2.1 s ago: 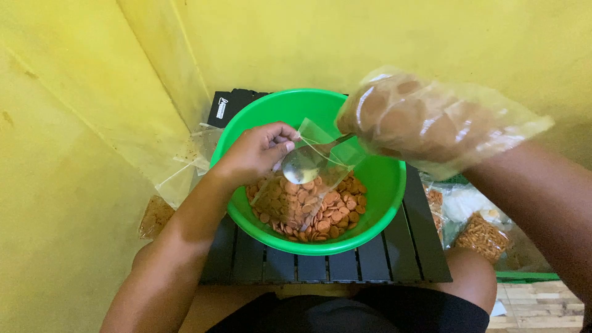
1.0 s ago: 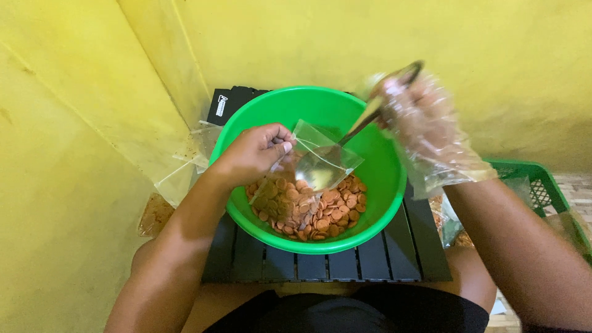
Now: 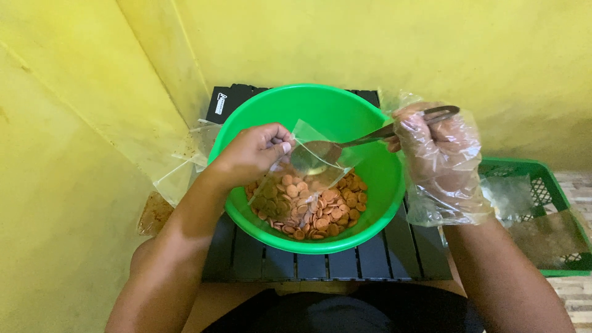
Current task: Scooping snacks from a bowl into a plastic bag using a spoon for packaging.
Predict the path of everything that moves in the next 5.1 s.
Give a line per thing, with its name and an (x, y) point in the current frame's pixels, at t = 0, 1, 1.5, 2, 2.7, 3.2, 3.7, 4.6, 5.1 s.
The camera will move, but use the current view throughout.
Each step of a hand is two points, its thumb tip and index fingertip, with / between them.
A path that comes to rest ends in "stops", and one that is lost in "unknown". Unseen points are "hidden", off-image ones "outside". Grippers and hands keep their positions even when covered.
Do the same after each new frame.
gold metal serving spoon: (359, 141) (346, 153) (345, 154) (338, 154) (341, 157) (341, 157) (347, 160) (366, 141) (371, 128)
right hand: (400, 113)/(397, 124) (382, 124)/(379, 142) (381, 115)/(374, 126) (372, 125)/(364, 125) (375, 120)/(372, 130) (373, 129)/(369, 144) (376, 133)/(372, 143) (416, 98)/(407, 110) (399, 94)/(404, 91)

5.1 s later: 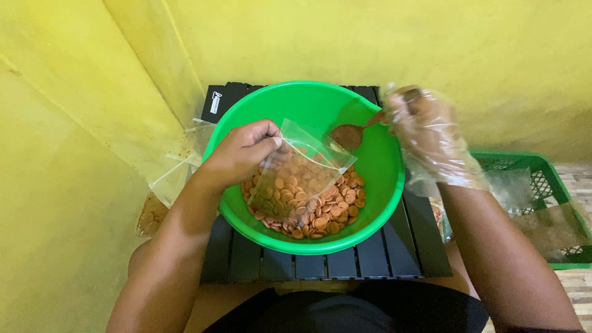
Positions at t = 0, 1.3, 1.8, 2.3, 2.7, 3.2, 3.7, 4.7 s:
gold metal serving spoon: (367, 125) (395, 137) (424, 126) (425, 121) (413, 115) (405, 123) (379, 142) (421, 122)
right hand: (396, 90)/(401, 87) (443, 105)/(445, 113) (477, 98)/(473, 106) (489, 88)/(493, 100) (477, 80)/(483, 84) (469, 84)/(474, 87) (429, 116)/(429, 115) (498, 82)/(503, 93)

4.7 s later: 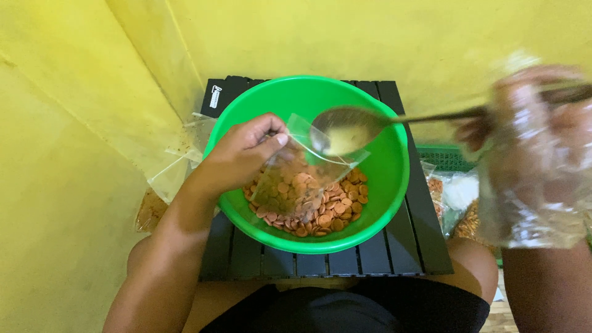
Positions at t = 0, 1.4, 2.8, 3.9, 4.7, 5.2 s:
gold metal serving spoon: (426, 118) (370, 133) (369, 145) (404, 107) (380, 136) (401, 133)
left hand: (285, 137)/(285, 143) (268, 146)/(271, 153) (270, 146)/(274, 152) (284, 137)/(285, 146) (284, 138)/(284, 146) (287, 144)/(289, 151)
right hand: (506, 78)/(510, 89) (416, 99)/(417, 104) (406, 114)/(407, 117) (473, 80)/(479, 86) (430, 109)/(430, 108) (444, 105)/(445, 101)

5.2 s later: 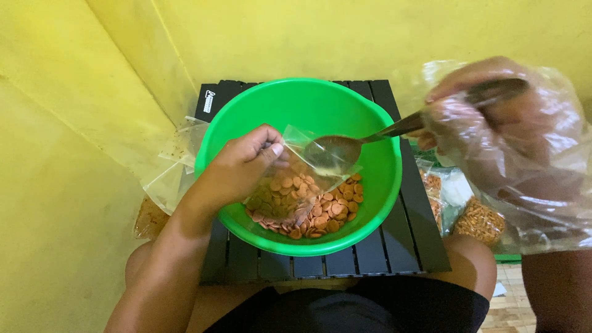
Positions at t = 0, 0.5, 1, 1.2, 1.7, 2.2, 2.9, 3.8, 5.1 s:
gold metal serving spoon: (388, 132) (343, 149) (349, 163) (344, 155) (356, 145) (408, 95) (372, 158) (403, 163) (403, 163)
clear zip-top plastic bag of round snacks: (296, 179) (296, 182) (297, 186) (297, 184) (298, 184) (277, 165) (286, 139) (316, 151) (307, 140)
left hand: (279, 146)/(282, 153) (280, 150)/(282, 158) (286, 155)/(288, 163) (282, 153)/(285, 159) (285, 154)/(288, 152) (246, 131)/(247, 136) (232, 111)/(237, 112) (328, 118)/(317, 107) (314, 186)/(297, 157)
right hand: (430, 103)/(432, 99) (369, 121)/(365, 121) (362, 144)/(359, 141) (362, 134)/(357, 133) (388, 120)/(383, 116) (478, 43)/(465, 58) (380, 146)/(393, 128) (335, 186)/(344, 190) (335, 191)/(332, 167)

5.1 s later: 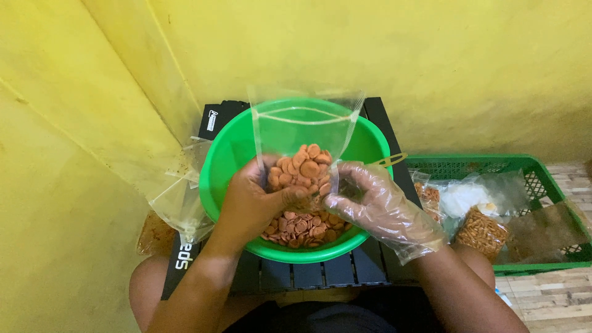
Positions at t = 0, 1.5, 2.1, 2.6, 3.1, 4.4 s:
clear zip-top plastic bag of round snacks: (302, 153) (313, 165) (311, 166) (294, 156) (301, 167) (305, 149)
left hand: (309, 195)/(293, 169) (312, 199)/(304, 177) (316, 203)/(304, 168) (306, 195)/(289, 163) (309, 200)/(297, 172) (289, 178)/(290, 156)
right hand: (329, 200)/(326, 178) (333, 181)/(327, 164) (341, 163)/(318, 147) (330, 175)/(330, 170) (322, 188)/(325, 183) (340, 166)/(344, 168)

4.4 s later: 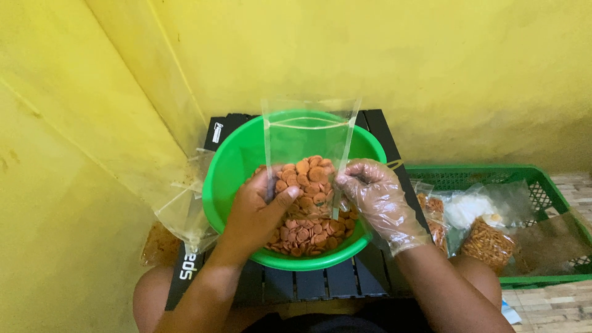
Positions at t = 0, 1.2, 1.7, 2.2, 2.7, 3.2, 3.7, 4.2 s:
gold metal serving spoon: (390, 165) (390, 165) (390, 165) (333, 181) (339, 167) (318, 176) (334, 170) (391, 144)
clear zip-top plastic bag of round snacks: (307, 159) (308, 165) (276, 181) (244, 176) (240, 173) (237, 172) (248, 175) (295, 171)
left hand: (292, 187)/(293, 166) (279, 187)/(283, 156) (317, 209)/(257, 145) (275, 192)/(237, 138) (269, 188)/(231, 139) (263, 185)/(222, 135) (273, 187)/(239, 134) (296, 195)/(291, 140)
right hand: (342, 176)/(346, 178) (341, 183)/(346, 186) (314, 227)/(308, 224) (333, 173)/(336, 171) (343, 171)/(349, 171) (343, 175)/(354, 177) (352, 161)/(361, 164) (424, 139)/(419, 139)

